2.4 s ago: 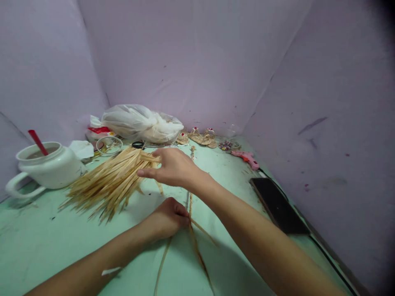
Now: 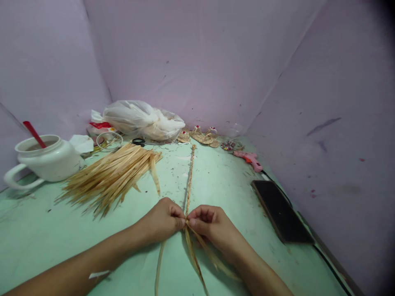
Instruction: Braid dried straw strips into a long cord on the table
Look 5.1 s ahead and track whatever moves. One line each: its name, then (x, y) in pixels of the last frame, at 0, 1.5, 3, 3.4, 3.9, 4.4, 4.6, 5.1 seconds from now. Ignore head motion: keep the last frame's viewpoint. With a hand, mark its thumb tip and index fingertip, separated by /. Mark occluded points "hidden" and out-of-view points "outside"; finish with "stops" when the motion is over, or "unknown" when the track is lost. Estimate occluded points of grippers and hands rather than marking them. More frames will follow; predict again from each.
left hand: (183, 224)/(176, 230) (186, 222)/(183, 236) (187, 220)/(187, 228) (182, 226)/(178, 236) (186, 228)/(181, 239) (190, 229)/(183, 237) (187, 231)/(183, 239) (179, 235)/(175, 246)
right hand: (187, 220)/(191, 222) (181, 223)/(183, 227) (183, 223)/(188, 224) (189, 227)/(189, 232) (192, 244)/(187, 249) (191, 218)/(188, 224) (185, 226)/(186, 235) (184, 226)/(186, 236)

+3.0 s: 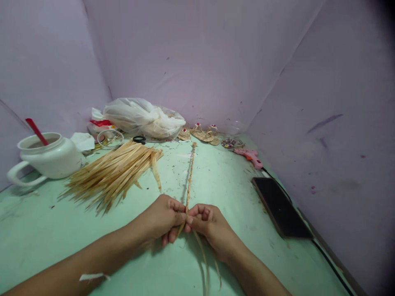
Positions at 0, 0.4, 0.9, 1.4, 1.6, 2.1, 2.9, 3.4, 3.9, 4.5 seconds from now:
braided straw cord: (189, 184) (191, 184) (192, 187) (191, 185) (191, 185) (189, 186) (189, 185) (190, 185) (190, 186) (186, 203)
left hand: (188, 215)/(188, 224) (183, 222)/(179, 231) (187, 224)/(182, 234) (191, 224)/(184, 232) (188, 226)/(184, 234) (180, 230)/(176, 241) (195, 222)/(192, 226) (182, 226)/(182, 233) (184, 227)/(183, 233) (177, 231)/(182, 234)
right hand: (184, 218)/(189, 220) (190, 222)/(190, 227) (193, 239)/(188, 244) (192, 214)/(189, 220) (186, 222)/(187, 230) (185, 222)/(187, 231) (185, 222)/(189, 225) (193, 226)/(190, 231) (224, 193)/(221, 196) (147, 158)/(155, 160)

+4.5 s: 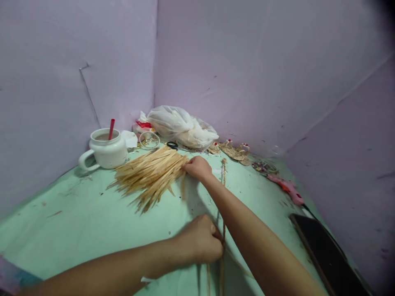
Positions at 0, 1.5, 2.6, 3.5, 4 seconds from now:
braided straw cord: (224, 224) (235, 207) stops
tapered dried straw strip: (183, 183) outside outside outside outside
left hand: (213, 252)/(219, 258) (236, 252)/(223, 258) (228, 253)/(223, 260) (230, 252)/(227, 264) (232, 252)/(228, 264)
right hand: (184, 165)/(189, 168) (243, 250)/(246, 264) (236, 253)/(230, 251) (241, 246)/(240, 252) (237, 253)/(231, 255)

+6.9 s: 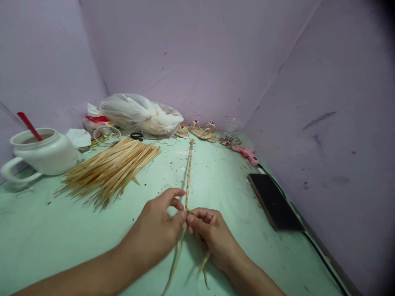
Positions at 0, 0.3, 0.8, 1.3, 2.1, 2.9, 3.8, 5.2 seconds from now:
braided straw cord: (188, 180) (188, 182) (190, 182) (191, 181) (191, 184) (195, 186) (190, 184) (191, 184)
left hand: (188, 219)/(190, 207) (194, 221)/(191, 229) (186, 230)/(189, 232) (192, 219)/(180, 233) (189, 220)/(179, 236) (189, 233)/(183, 241) (182, 227)/(175, 238) (154, 191)/(153, 186)
right hand: (184, 216)/(190, 229) (183, 220)/(187, 230) (185, 222)/(184, 227) (185, 221)/(191, 228) (191, 227)/(190, 237) (194, 261)/(188, 252) (190, 227)/(190, 244) (192, 219)/(188, 222)

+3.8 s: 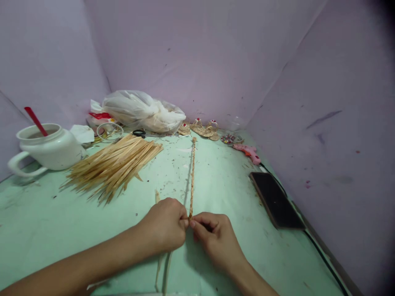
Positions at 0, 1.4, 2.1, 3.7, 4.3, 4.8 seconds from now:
wide pale straw strip: hidden hidden hidden hidden (159, 135) (155, 186)
left hand: (185, 222)/(178, 233) (157, 187)/(156, 182) (187, 224)/(183, 231) (183, 229)/(194, 230) (183, 226)/(189, 231) (185, 225)/(184, 229)
right hand: (192, 223)/(193, 238) (195, 215)/(191, 217) (194, 227)/(191, 237) unknown

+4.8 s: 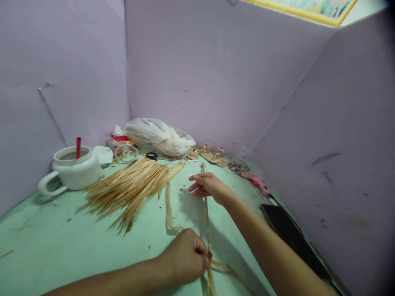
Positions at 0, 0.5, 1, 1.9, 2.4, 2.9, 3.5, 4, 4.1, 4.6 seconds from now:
wide pale straw strip: (169, 214) (171, 212) (237, 211) (166, 209) stops
narrow dried straw strip: hidden hidden hidden hidden (172, 173) (211, 178) (248, 289) (256, 292) (258, 293) (267, 295)
right hand: (194, 178)/(192, 181) (171, 190)/(178, 194) (220, 194)/(220, 193) (177, 169)/(178, 172) (176, 156)/(179, 158) (204, 151)/(205, 152) (217, 254)/(214, 259) (212, 264)/(215, 264) (217, 262)/(217, 265) (220, 264)/(218, 261)

